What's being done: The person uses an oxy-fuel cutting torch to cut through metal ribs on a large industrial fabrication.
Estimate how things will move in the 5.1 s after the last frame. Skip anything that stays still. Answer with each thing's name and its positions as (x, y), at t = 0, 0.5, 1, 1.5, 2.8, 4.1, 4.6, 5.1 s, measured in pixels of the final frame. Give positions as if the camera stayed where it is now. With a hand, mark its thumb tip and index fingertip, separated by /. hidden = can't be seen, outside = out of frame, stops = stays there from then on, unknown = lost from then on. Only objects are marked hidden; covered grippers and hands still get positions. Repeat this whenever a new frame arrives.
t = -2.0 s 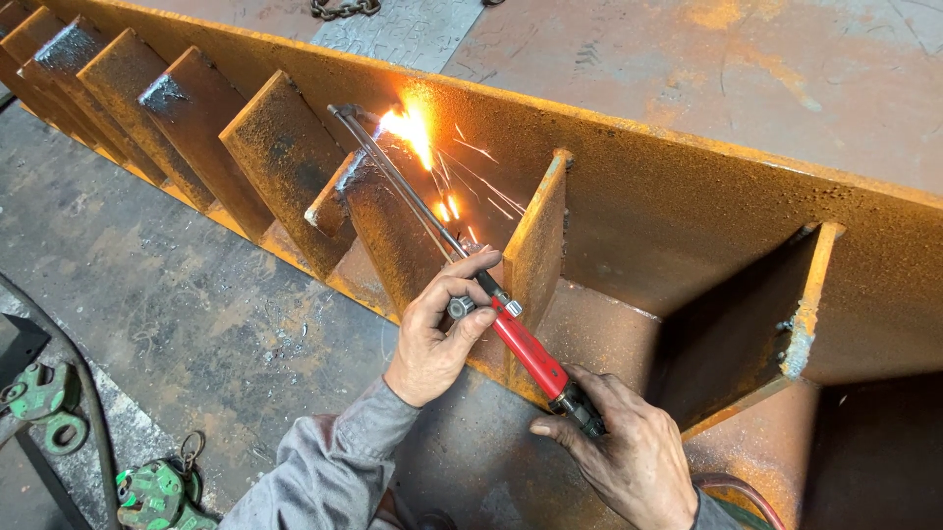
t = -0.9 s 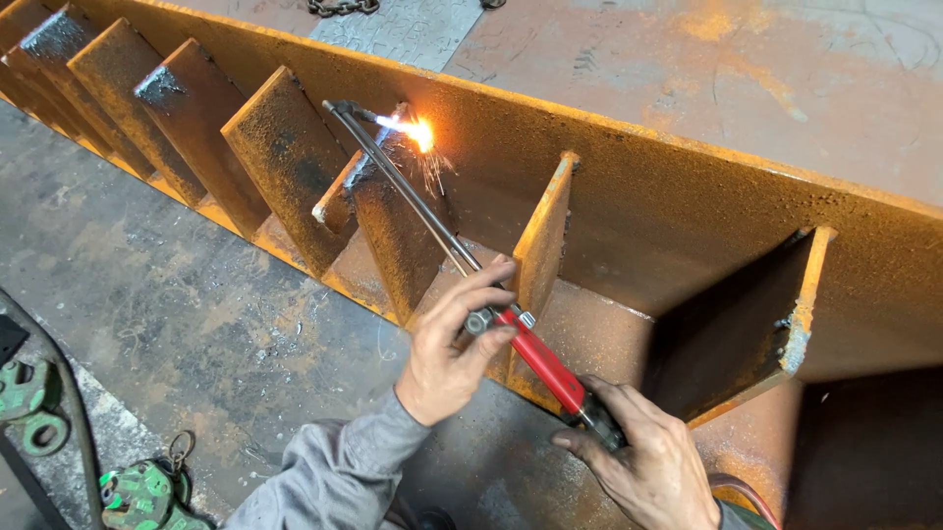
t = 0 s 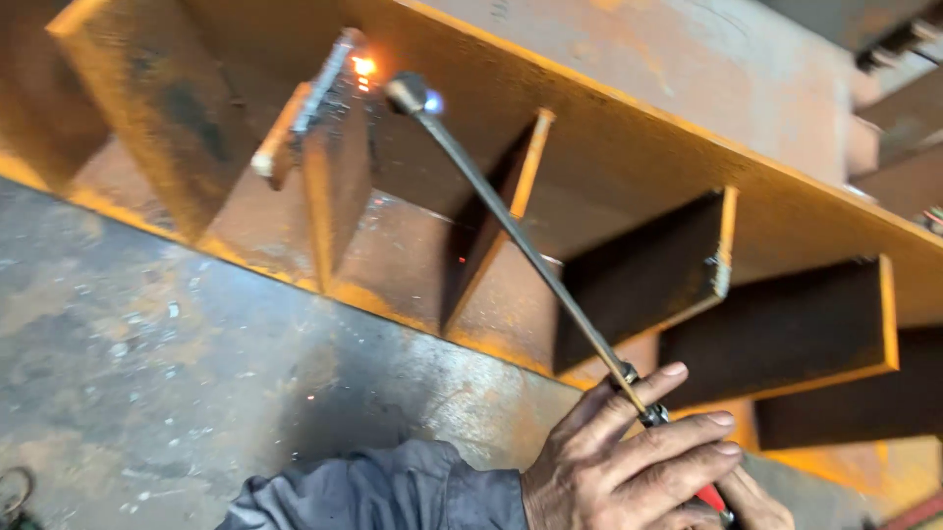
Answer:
cutting torch with red handle: (626, 386) (596, 403) (617, 410) (697, 445) (738, 485) hidden hidden outside
left hand: (714, 525)/(721, 455) outside/(700, 472) (704, 529)/(706, 476) outside/(833, 522) outside unknown

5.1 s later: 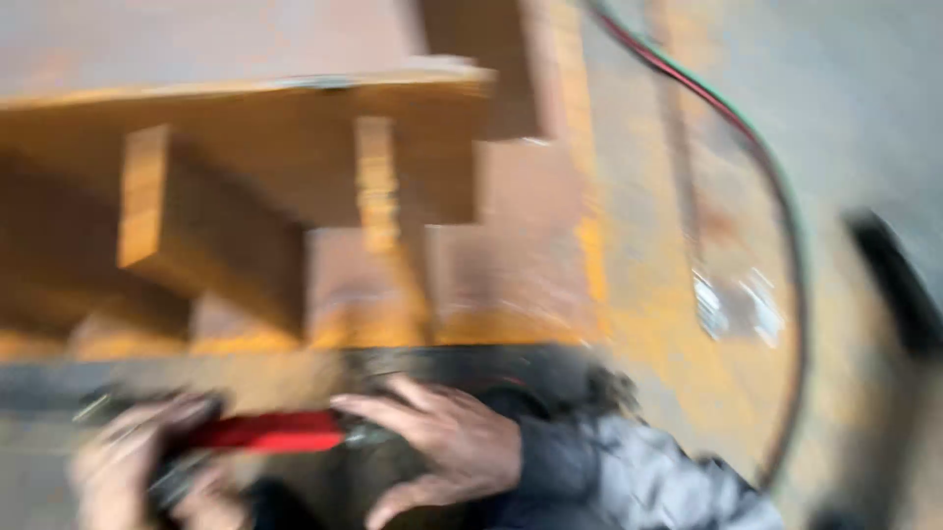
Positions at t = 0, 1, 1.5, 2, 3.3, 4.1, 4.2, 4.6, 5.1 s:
cutting torch with red handle: (184, 431) (174, 372) (211, 355) (262, 319) (202, 361) (196, 361) stops
left hand: (262, 467)/(210, 443) (156, 442)/(139, 394) (177, 437)/(142, 407) (202, 433)/(162, 395) (211, 407)/(183, 388) stops
right hand: (385, 523)/(344, 401) (330, 419)/(332, 385) (387, 376)/(385, 341) (424, 346)/(429, 315) (351, 393)/(350, 357) (334, 400)/(338, 362) stops

